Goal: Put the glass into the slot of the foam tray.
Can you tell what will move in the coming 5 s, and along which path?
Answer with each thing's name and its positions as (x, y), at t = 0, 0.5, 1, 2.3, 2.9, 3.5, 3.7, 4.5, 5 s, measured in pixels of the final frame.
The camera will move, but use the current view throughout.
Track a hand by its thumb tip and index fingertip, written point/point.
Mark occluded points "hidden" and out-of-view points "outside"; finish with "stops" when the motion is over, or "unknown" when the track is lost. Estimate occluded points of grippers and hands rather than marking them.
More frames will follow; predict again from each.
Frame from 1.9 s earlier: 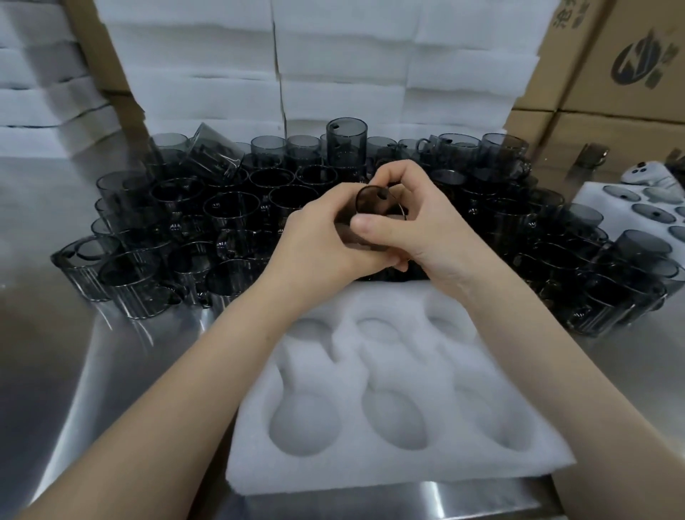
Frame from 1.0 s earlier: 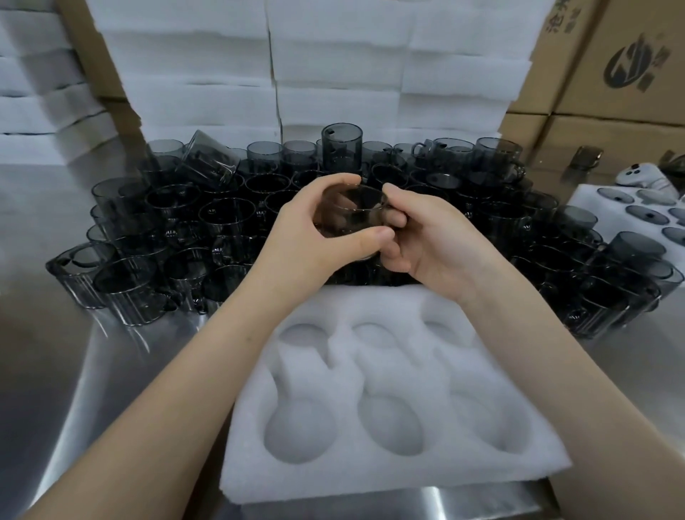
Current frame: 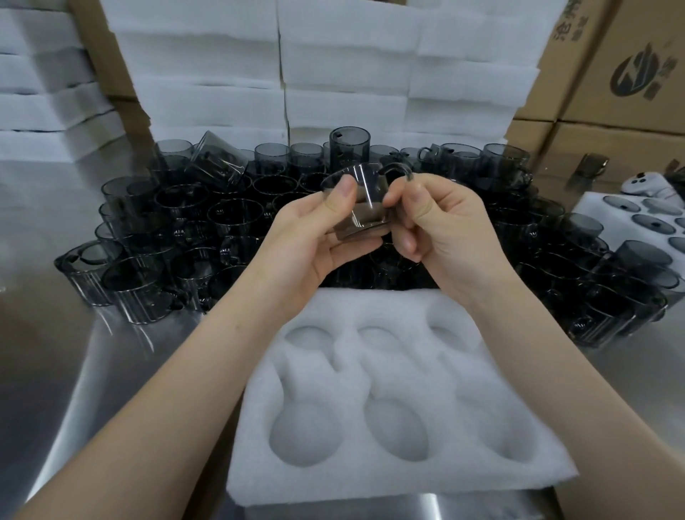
smoky glass mug: (359, 201) (367, 209) (371, 201) (370, 194) (366, 215) (384, 207) (375, 212) (381, 217) (392, 220)
left hand: (345, 176)/(376, 193) (391, 243)/(361, 180) (387, 243)/(365, 177) (390, 223)/(356, 190) (383, 245)/(378, 175) (390, 256)/(383, 166) (405, 260)/(377, 177) (401, 251)/(377, 155) (393, 244)/(384, 154)
right hand: (399, 180)/(386, 204) (402, 169)/(405, 215) (405, 199)/(376, 164) (400, 176)/(368, 172) (376, 184)/(353, 180) (401, 165)/(333, 191) (390, 173)/(352, 197) (369, 214)/(348, 199) (402, 184)/(367, 178)

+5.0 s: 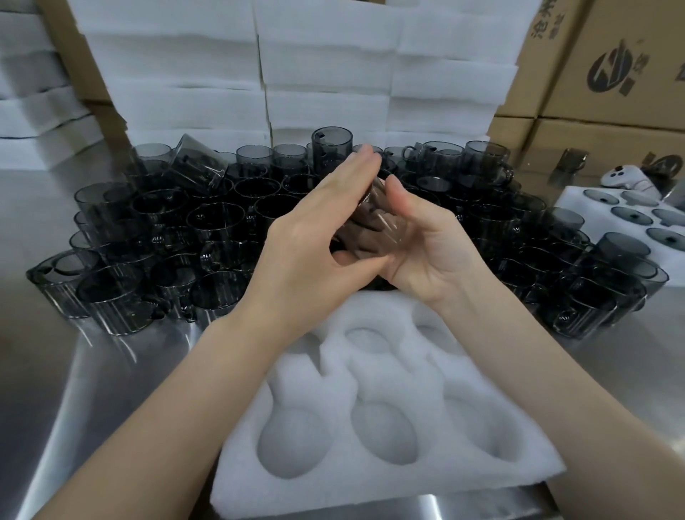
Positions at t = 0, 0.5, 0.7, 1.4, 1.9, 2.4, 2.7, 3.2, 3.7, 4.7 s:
smoky glass mug: (374, 220) (370, 212) (354, 203) (291, 302) (286, 317) (276, 331) (276, 338) (297, 331) stops
smoky glass mug: hidden hidden hidden (412, 209) (412, 209) (412, 209) (412, 209) (413, 208) (339, 216) (351, 231)
left hand: (377, 244)/(364, 154) (373, 253)/(369, 156) (379, 252)/(364, 153) (246, 158)/(278, 160) (280, 185)/(308, 190) (278, 181)/(307, 188) (289, 189)/(318, 197) (296, 196)/(321, 203) (388, 265)/(345, 179) (378, 266)/(370, 195)
right hand: (382, 184)/(347, 178) (395, 156)/(327, 180) (373, 172)/(325, 173) (293, 309)/(267, 258) (265, 343)/(253, 293) (253, 343)/(243, 289) (242, 359)/(238, 287) (407, 195)/(415, 207) (340, 184)/(347, 203) (337, 204)/(358, 209)

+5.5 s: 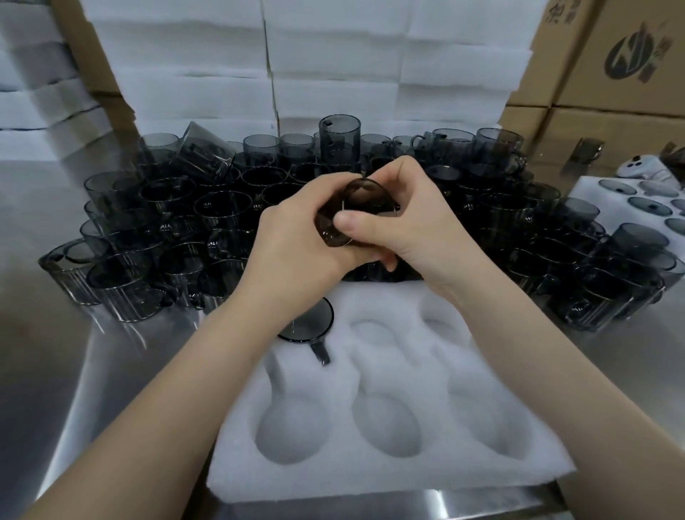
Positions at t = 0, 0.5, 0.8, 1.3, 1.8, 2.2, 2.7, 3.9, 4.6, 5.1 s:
smoky glass mug: (356, 212) (349, 186) (345, 191) (373, 214) (366, 212) (353, 186) (331, 175) (343, 179) (365, 204) (363, 200)
left hand: (388, 252)/(371, 182) (375, 211)/(330, 166) (363, 233)/(333, 152) (375, 261)/(371, 180) (381, 252)/(373, 187) (367, 221)/(352, 168) (342, 177)/(333, 155) (350, 189)/(324, 138) (386, 244)/(365, 158) (373, 244)/(361, 157)
right hand: (336, 216)/(369, 195) (390, 164)/(340, 182) (369, 188)/(360, 165) (379, 165)/(395, 192) (361, 197)/(378, 193) (384, 162)/(375, 195) (383, 170)/(365, 198) (389, 159)/(366, 171) (388, 165)/(354, 161) (379, 162)/(331, 192)

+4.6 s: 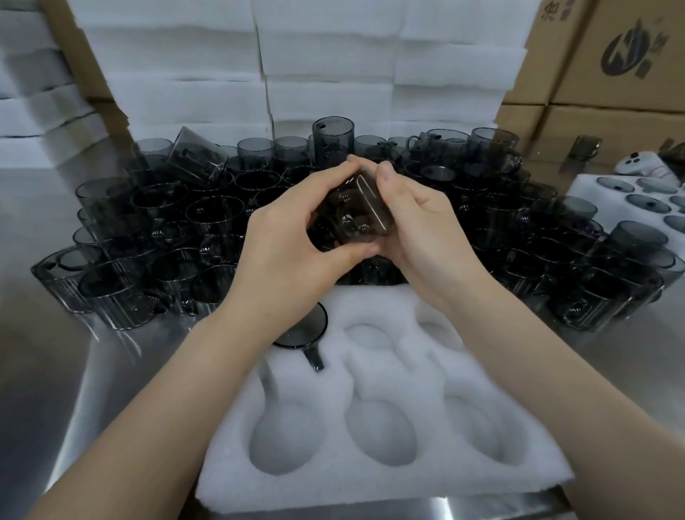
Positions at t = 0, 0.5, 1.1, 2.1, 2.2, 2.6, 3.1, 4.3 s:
smoky glass mug: (356, 208) (354, 204) (367, 202) (378, 228) (376, 227) (354, 213) (358, 228) (357, 327)
left hand: (379, 248)/(357, 161) (366, 247)/(353, 160) (354, 255)/(363, 157) (383, 276)/(393, 171) (394, 276)/(395, 172) (374, 256)/(363, 167) (348, 253)/(362, 162) (300, 226)/(337, 202)
right hand: (380, 168)/(346, 164) (371, 165)/(323, 196) (376, 159)/(315, 197) (368, 178)/(347, 171) (370, 180)/(352, 169) (408, 146)/(360, 156) (359, 180)/(326, 189) (323, 371)/(315, 280)

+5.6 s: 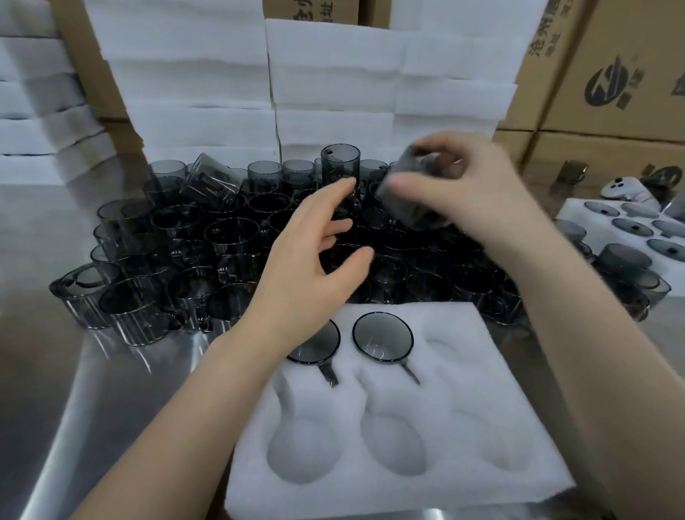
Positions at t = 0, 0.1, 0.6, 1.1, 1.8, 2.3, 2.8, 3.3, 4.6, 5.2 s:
smoky glass mug: (415, 193) (368, 220) (359, 238) (366, 243) (365, 253) (347, 218) (369, 244) (376, 231) (337, 214) (345, 223)
left hand: (368, 251)/(358, 181) (393, 268)/(360, 181) (375, 264)/(352, 198) (381, 279)/(373, 204) (382, 284)/(375, 223) (380, 248)/(336, 200) (382, 280)/(376, 209) (381, 272)/(372, 203) (359, 233)/(329, 175) (342, 209)/(350, 207)
right hand: (383, 177)/(401, 146) (343, 213)/(364, 188) (347, 252)/(354, 218) (373, 205)/(383, 229) (349, 218)/(379, 232) (371, 206)/(333, 211) (361, 228)/(378, 218) (383, 205)/(367, 201) (379, 209)/(369, 237) (378, 210)/(369, 223)

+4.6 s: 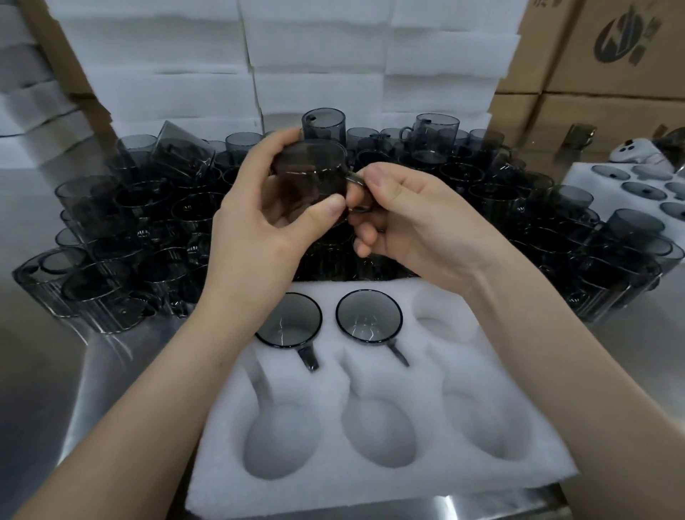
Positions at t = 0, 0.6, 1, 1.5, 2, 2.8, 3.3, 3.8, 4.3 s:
smoky glass mug: (310, 180) (320, 189) (326, 185) (316, 185) (329, 183) (349, 194) (360, 186) (363, 204) (352, 203)
left hand: (336, 201)/(301, 136) (316, 174)/(328, 174) (349, 216)/(315, 144) (334, 194)/(304, 140) (319, 180)/(333, 157) (366, 223)/(343, 149) (357, 236)/(337, 149) (376, 248)/(359, 158) (388, 255)/(340, 131)
right hand: (359, 173)/(348, 205) (357, 173)/(346, 188) (362, 157)/(388, 230) (360, 172)/(357, 215) (359, 165)/(333, 152) (343, 168)/(342, 148) (376, 134)/(315, 162) (368, 153)/(331, 171) (347, 178)/(340, 173)

